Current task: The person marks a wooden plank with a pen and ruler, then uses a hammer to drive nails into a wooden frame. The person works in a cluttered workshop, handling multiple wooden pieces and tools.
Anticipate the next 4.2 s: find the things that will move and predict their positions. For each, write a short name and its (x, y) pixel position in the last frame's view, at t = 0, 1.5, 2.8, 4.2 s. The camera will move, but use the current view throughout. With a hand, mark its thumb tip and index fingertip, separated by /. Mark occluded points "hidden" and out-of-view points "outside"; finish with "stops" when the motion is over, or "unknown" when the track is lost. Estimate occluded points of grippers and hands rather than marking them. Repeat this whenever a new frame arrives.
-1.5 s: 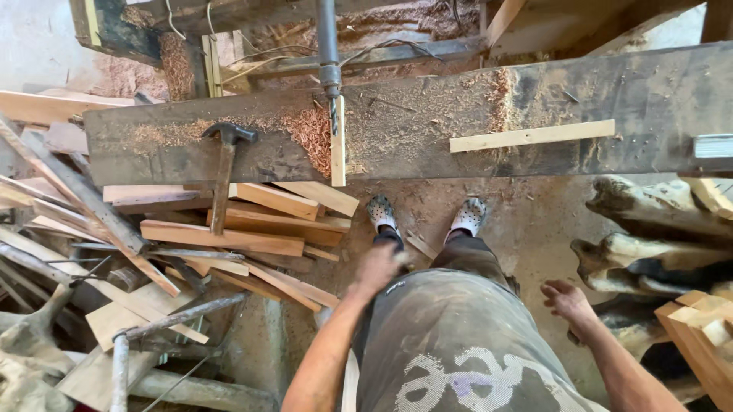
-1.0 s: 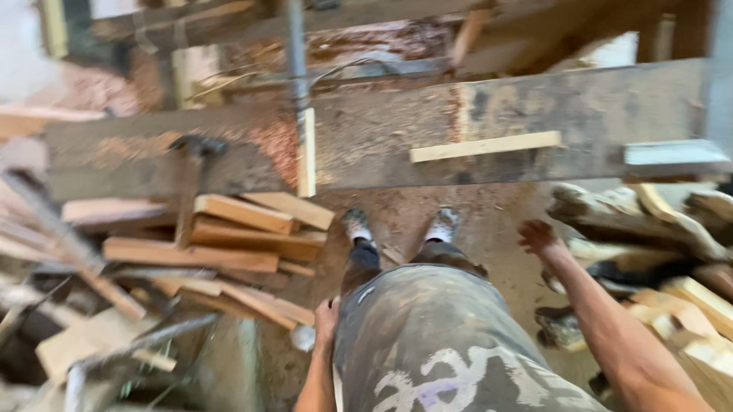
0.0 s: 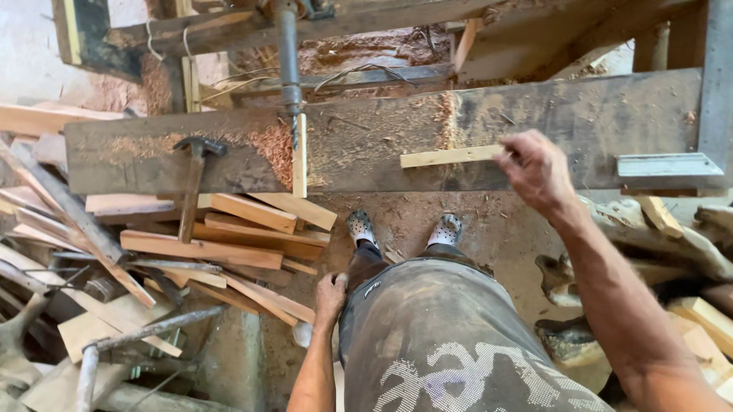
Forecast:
claw hammer with wooden handle: (194, 183) (202, 182) (251, 205) (297, 140)
left hand: (344, 272)/(341, 273) (214, 218)/(192, 214) (251, 260)/(250, 246) (285, 135)/(273, 123)
right hand: (501, 156)/(503, 145) (481, 169)/(489, 167) (340, 208)/(346, 179) (329, 158)/(326, 136)

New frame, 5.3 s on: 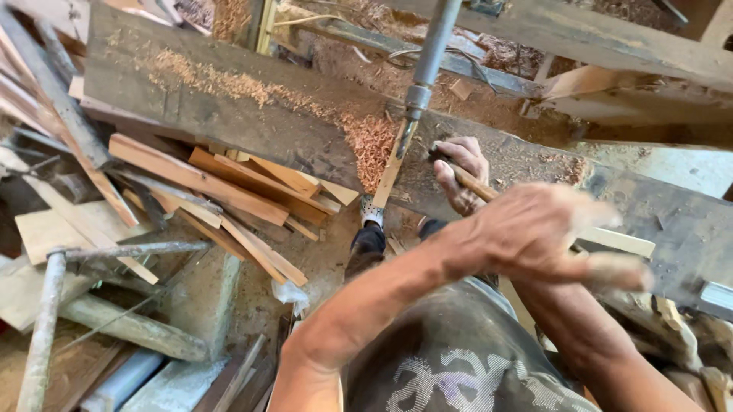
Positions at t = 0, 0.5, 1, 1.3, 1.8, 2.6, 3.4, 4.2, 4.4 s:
claw hammer with wooden handle: (470, 181) (481, 200) (404, 219) (437, 261) (329, 155) (346, 128) (305, 91) (324, 143) (327, 145)
left hand: (614, 286)/(589, 248) (551, 331)/(537, 273) (382, 222)/(391, 216) (476, 304)/(458, 275) (307, 124)/(328, 124) (339, 105)/(355, 118) (399, 105)/(334, 107) (312, 150)/(279, 160) (318, 149)/(287, 167)
right hand: (439, 166)/(439, 146) (455, 202)/(472, 123) (434, 229)/(432, 186) (469, 245)/(452, 223) (577, 204)/(592, 191) (362, 147)/(357, 122) (337, 129)/(331, 125) (376, 147)/(389, 139) (391, 147)/(382, 136)

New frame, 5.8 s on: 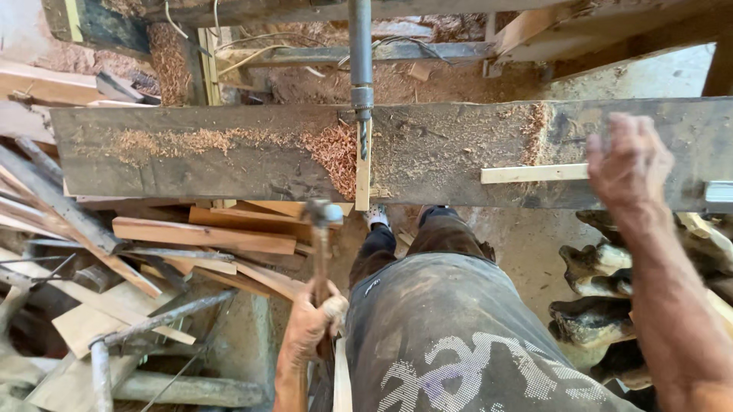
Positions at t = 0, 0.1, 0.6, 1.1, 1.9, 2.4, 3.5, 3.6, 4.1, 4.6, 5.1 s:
claw hammer with wooden handle: (321, 263) (347, 266) (368, 262) (353, 241) (352, 230) (369, 233) (362, 235) (357, 233) (365, 245) (373, 260) (309, 248)
left hand: (344, 295)/(337, 294) (365, 307)/(354, 300) (380, 285)/(374, 284) (328, 267)/(339, 251) (318, 241)/(325, 244) (348, 259)/(346, 250) (344, 248)/(328, 252) (337, 248)/(324, 251) (356, 264)/(342, 275) (361, 301)/(349, 287) (331, 253)/(331, 256)
right hand: (587, 140)/(603, 124) (524, 166)/(532, 140) (416, 218)/(406, 194) (411, 211)/(412, 203) (403, 206)/(411, 203) (418, 202)/(428, 201) (403, 206)/(415, 199) (400, 207)/(415, 201) (405, 203)/(408, 192) (414, 223)/(409, 208) (381, 196)/(391, 169)

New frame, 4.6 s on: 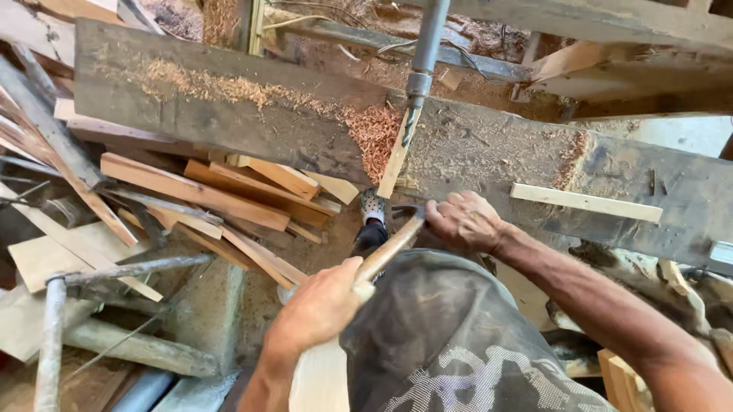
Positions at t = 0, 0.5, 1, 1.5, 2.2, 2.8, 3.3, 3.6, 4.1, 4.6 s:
claw hammer with wooden handle: (387, 250) (327, 224) (356, 235) (335, 207) (340, 107) (350, 147) (348, 146) (344, 147) (335, 129) (347, 154)
short pale wooden strip: (399, 154) (399, 154) (417, 145) (423, 135) (415, 139) (419, 136) (418, 143) stops
left hand: (373, 287)/(361, 272) (346, 234)/(343, 238) (365, 249)/(361, 249) (341, 224)/(335, 227) (337, 146)/(327, 135) (348, 175)/(340, 166) (340, 173)/(333, 165) (335, 175)/(330, 167) (335, 161)/(330, 156) (333, 179)/(328, 171)
right hand: (432, 223)/(430, 207) (406, 190)/(423, 165) (430, 187)/(449, 171) (464, 132)/(462, 123) (452, 139)/(449, 123) (450, 100)/(458, 99) (465, 104)/(470, 90) (468, 109)/(474, 88) (465, 109)/(465, 94) (467, 107)/(464, 100)

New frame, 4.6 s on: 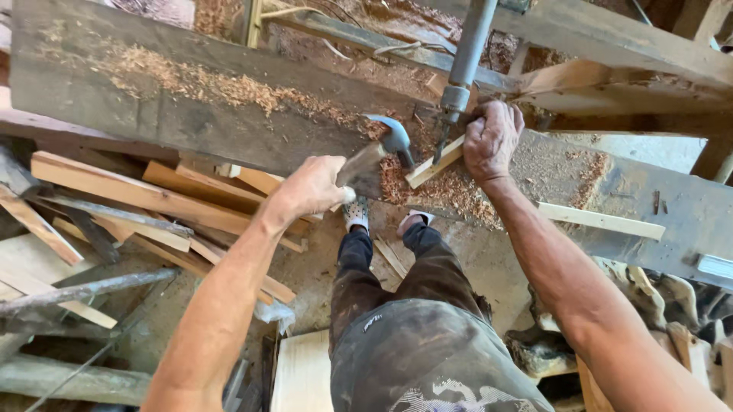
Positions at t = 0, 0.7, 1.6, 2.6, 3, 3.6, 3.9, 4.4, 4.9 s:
claw hammer with wooden handle: (359, 166) (302, 176) (316, 198) (311, 204) (347, 230) (323, 177) (333, 181) stops
short pale wooden strip: (439, 161) (469, 172) (507, 186) stops
left hand: (349, 194)/(343, 186) (326, 195)/(313, 197) (340, 227)/(335, 230) (327, 243)/(313, 249) (356, 268)/(348, 269) (335, 199)/(324, 204) (305, 230)/(320, 241) (364, 275)/(356, 273) (356, 290)/(350, 284)
right hand: (482, 121)/(479, 114) (505, 116)/(502, 110) (444, 181)/(441, 151) (425, 164)/(427, 157) (429, 174)/(427, 158) (431, 286)/(435, 269) (416, 289)/(415, 280) (411, 289)/(414, 275) (428, 278)/(427, 270)

